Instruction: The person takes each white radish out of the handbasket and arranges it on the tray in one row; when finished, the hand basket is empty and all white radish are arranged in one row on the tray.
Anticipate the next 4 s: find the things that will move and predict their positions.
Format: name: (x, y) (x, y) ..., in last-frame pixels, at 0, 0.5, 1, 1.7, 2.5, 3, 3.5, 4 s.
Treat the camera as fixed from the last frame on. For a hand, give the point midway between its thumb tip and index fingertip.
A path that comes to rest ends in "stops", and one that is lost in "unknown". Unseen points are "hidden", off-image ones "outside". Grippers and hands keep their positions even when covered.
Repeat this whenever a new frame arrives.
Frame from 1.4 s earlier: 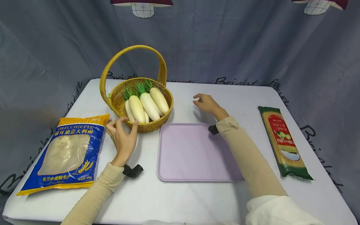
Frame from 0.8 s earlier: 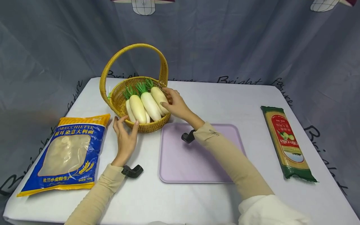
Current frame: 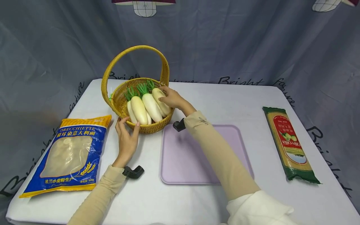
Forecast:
white radish: (160, 101) (160, 101) (160, 102) (159, 102) (158, 103) (165, 114) (180, 149) (170, 158)
right hand: (162, 92) (161, 96) (159, 99) (160, 97) (161, 96) (171, 110) (186, 147) (175, 155)

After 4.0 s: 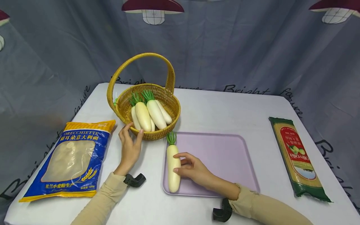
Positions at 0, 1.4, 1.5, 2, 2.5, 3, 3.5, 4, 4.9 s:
right hand: (178, 164) (184, 150) (184, 146) (177, 119) (166, 107) (161, 106) (160, 107) (159, 108) (155, 113)

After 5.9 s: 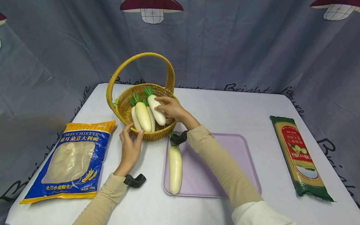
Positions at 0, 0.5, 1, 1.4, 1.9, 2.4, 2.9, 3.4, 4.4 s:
white radish: (157, 110) (156, 108) (171, 113) (190, 139) (189, 166) (188, 167) (185, 170) (195, 171) (195, 171)
right hand: (157, 103) (160, 100) (178, 105) (198, 131) (195, 157) (193, 160) (193, 163) (194, 159) (188, 122)

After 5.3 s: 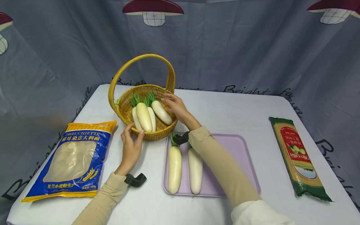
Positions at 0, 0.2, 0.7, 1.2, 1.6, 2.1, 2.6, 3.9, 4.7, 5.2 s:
white radish: (161, 112) (161, 112) (161, 112) (161, 112) (160, 113) (158, 113) (157, 110) (210, 161) (197, 168) (211, 165)
right hand: (166, 96) (164, 98) (160, 104) (159, 109) (159, 110) (158, 110) (158, 104) (216, 158) (208, 163) (206, 152)

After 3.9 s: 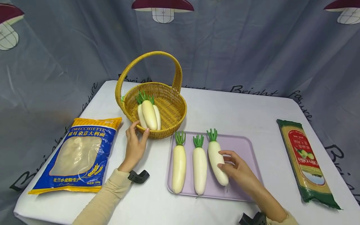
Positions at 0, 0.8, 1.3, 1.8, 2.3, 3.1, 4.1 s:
white radish: (218, 163) (205, 170) (219, 171) stops
right hand: (222, 159) (213, 164) (212, 153) (201, 139) (181, 117) (162, 98) (152, 108)

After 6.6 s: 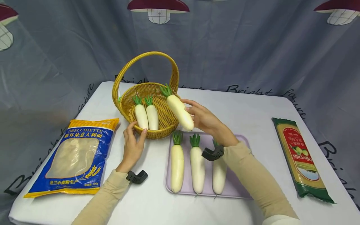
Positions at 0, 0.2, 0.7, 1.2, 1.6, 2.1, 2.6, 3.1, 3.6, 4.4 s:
white radish: (180, 112) (203, 118) (237, 152) (231, 164) (222, 168) stops
right hand: (187, 105) (211, 110) (243, 144) (238, 160) (228, 165) (224, 163) (229, 153) (223, 135) (180, 113) (158, 98)

